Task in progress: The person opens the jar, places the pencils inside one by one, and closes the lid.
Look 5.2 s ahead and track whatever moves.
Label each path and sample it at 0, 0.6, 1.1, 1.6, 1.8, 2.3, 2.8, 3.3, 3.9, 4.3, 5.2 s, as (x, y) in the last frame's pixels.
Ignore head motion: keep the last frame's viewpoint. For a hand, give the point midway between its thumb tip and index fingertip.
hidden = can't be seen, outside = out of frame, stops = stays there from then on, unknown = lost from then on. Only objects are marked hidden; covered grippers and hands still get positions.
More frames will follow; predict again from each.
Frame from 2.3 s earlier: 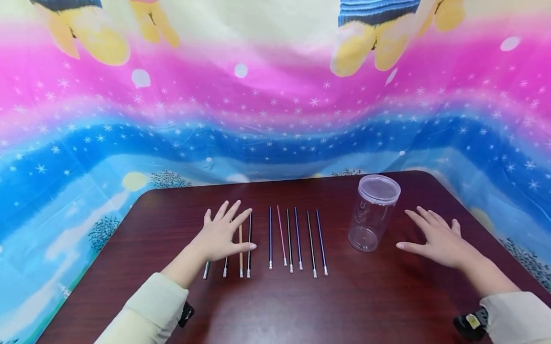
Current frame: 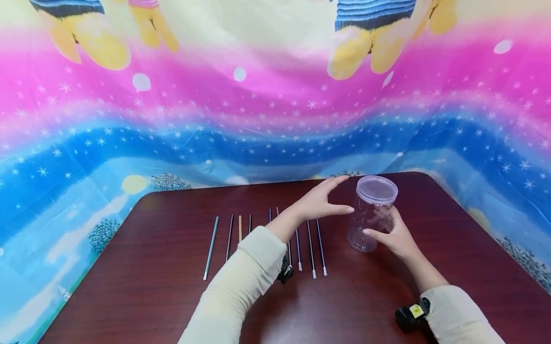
left hand: (354, 192) (380, 186) (385, 186) (384, 189) (385, 189) (386, 187) (376, 184) (383, 187) (376, 184) (375, 186) (382, 185)

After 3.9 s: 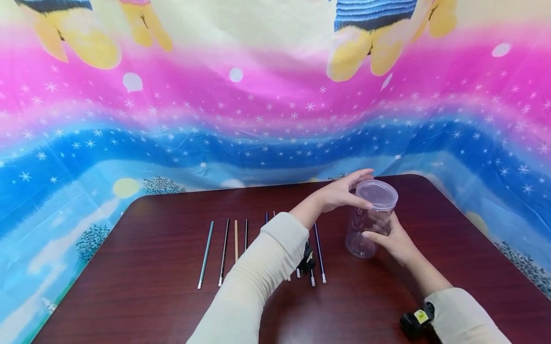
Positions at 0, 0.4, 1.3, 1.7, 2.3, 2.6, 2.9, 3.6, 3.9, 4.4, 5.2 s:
clear round jar lid: (377, 194) (377, 193) (377, 194) (378, 194) (378, 193) (378, 193) (378, 195) (378, 193) (378, 189) (364, 190) (338, 229)
left hand: (377, 188) (376, 190) (383, 189) (378, 188) (380, 193) (377, 187) (388, 190) (383, 193) (383, 190) (370, 189) (345, 229)

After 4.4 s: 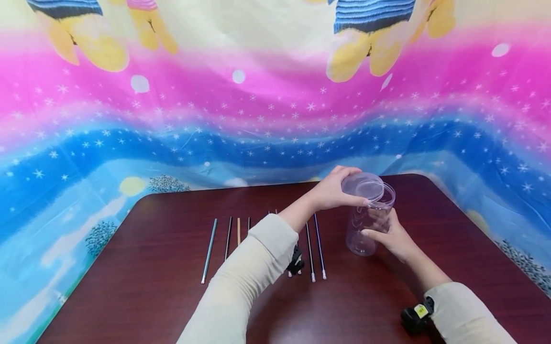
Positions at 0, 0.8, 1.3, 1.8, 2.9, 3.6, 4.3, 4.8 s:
clear round jar lid: (362, 187) (337, 225) (325, 252) (319, 285) (308, 318) stops
left hand: (369, 187) (343, 225) (332, 254) (326, 286) (314, 318) (313, 319) (290, 278) (257, 235)

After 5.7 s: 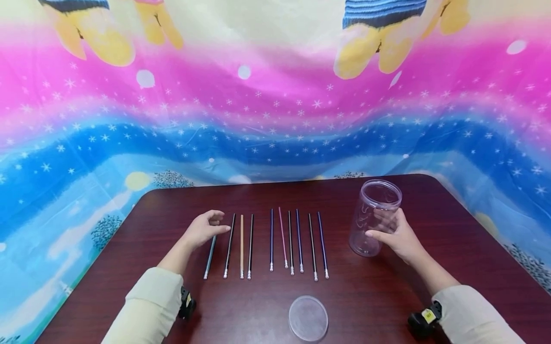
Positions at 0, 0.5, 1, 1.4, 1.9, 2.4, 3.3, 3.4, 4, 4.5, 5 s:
teal pencil: (213, 247) (213, 247) (213, 247) (212, 246) (209, 246) (208, 247) (224, 220) (229, 216) (264, 201) (284, 187) (308, 178)
left hand: (228, 221) (218, 229) (215, 232) (217, 236) (215, 235) (211, 234) (230, 202) (236, 199) (272, 182) (292, 170) (314, 157)

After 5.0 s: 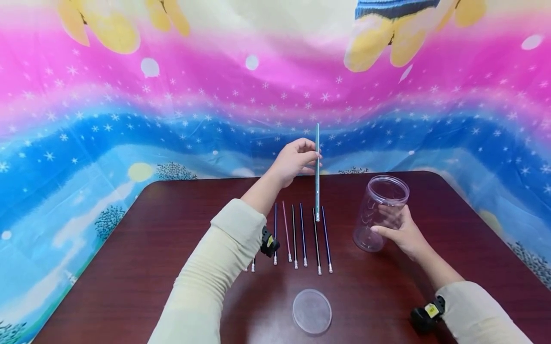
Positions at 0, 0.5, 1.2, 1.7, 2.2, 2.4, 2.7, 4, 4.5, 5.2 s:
teal pencil: (318, 173) (344, 167) (366, 158) (366, 161) (373, 180) (374, 182) (379, 195) (381, 210) stops
left hand: (322, 152) (347, 145) (363, 137) (367, 142) (380, 158) (382, 163) (388, 169) (353, 176) (310, 181) (269, 198)

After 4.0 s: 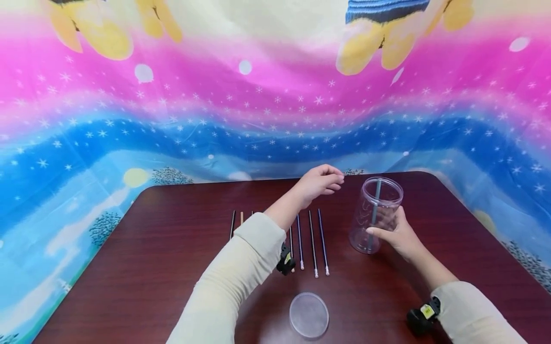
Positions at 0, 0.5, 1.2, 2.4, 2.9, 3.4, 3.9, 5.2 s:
black patterned pencil: (232, 231) (232, 231) (232, 231) (232, 231) (232, 231) (232, 239) (224, 244) (226, 231)
left hand: (347, 177) (305, 183) (264, 201) (232, 221) (233, 226) (235, 227) (233, 227) (233, 211)

